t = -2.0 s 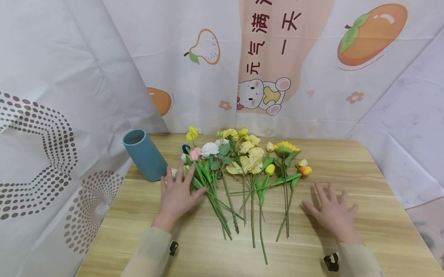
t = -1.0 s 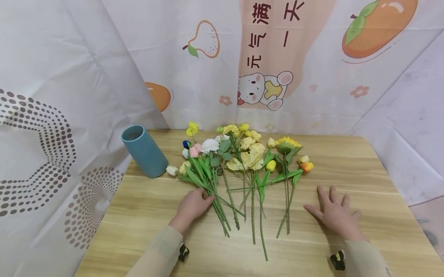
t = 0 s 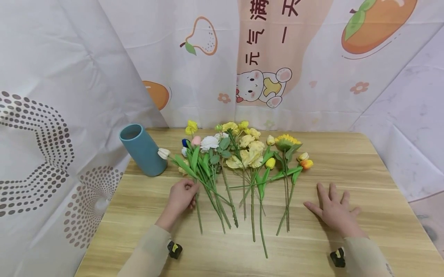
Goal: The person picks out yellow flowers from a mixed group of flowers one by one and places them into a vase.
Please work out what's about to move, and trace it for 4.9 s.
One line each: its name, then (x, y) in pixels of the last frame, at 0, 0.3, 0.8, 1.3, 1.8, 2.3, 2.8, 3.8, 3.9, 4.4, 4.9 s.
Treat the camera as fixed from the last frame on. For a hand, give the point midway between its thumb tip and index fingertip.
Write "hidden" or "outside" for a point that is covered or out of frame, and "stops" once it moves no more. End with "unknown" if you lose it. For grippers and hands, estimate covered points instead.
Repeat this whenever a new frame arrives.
white and pink tulip pair: (191, 175) (184, 177) (173, 178) (171, 180) (172, 175) stops
pink tulip: (207, 178) (207, 178) (207, 178) (207, 178) (207, 178) (207, 178) (208, 177) (206, 173) (203, 171) (181, 167) (166, 175)
left hand: (201, 188) (190, 186) (175, 187) (169, 193) (161, 185) (185, 177) (214, 186) (213, 183) (210, 181) (188, 178) (169, 186)

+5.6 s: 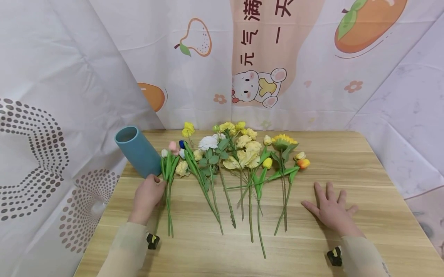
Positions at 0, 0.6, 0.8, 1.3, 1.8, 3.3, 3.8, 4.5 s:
white flower with leafy stem: (211, 163) (211, 163) (211, 163) (212, 164) (211, 164) (162, 151) (161, 161) (163, 161)
left hand: (163, 184) (196, 180) (205, 182) (217, 187) (218, 191) (169, 175) (163, 186) (166, 177)

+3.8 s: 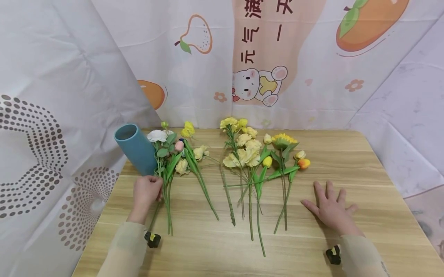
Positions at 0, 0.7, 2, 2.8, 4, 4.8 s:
blue tulip: (196, 172) (196, 172) (194, 168) (178, 164) (170, 162) (170, 162)
left hand: (163, 184) (166, 175) (203, 183) (182, 175) (217, 182) (220, 183)

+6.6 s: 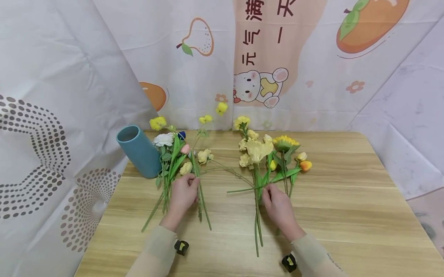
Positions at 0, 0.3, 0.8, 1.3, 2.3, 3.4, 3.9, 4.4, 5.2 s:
branching bright yellow poppy stem: (192, 151) (191, 143) (196, 128) (188, 107) (174, 105) (161, 102) (156, 110) (153, 111) (152, 121)
left hand: (203, 180) (196, 174) (180, 158) (160, 131) (150, 124) (139, 133) (140, 131) (141, 125) (135, 133)
right hand: (270, 193) (266, 199) (272, 194) (304, 191) (314, 198) (319, 200) stops

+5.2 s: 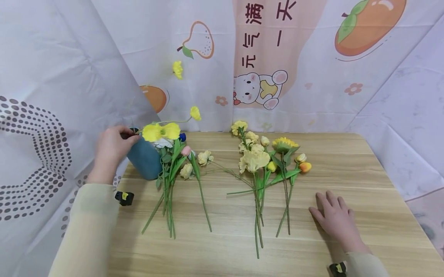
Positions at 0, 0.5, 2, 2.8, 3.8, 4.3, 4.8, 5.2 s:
large pale yellow flower: (255, 162) (255, 162) (253, 161) (254, 163) (223, 162) (203, 156) (184, 145) (166, 134)
left hand: (136, 135) (163, 157) (260, 184) (246, 177) (197, 166) (183, 153) (168, 138) (153, 134)

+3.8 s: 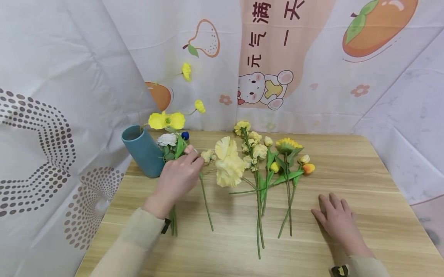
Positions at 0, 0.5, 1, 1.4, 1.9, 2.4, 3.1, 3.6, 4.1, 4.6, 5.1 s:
large pale yellow flower: (226, 162) (206, 155) (187, 143) (170, 132) (156, 123) (144, 122) (141, 134) stops
left hand: (200, 165) (187, 152) (172, 136) (157, 132) (145, 132) (138, 135) (133, 142) (176, 157) (229, 176) (247, 191) (246, 201)

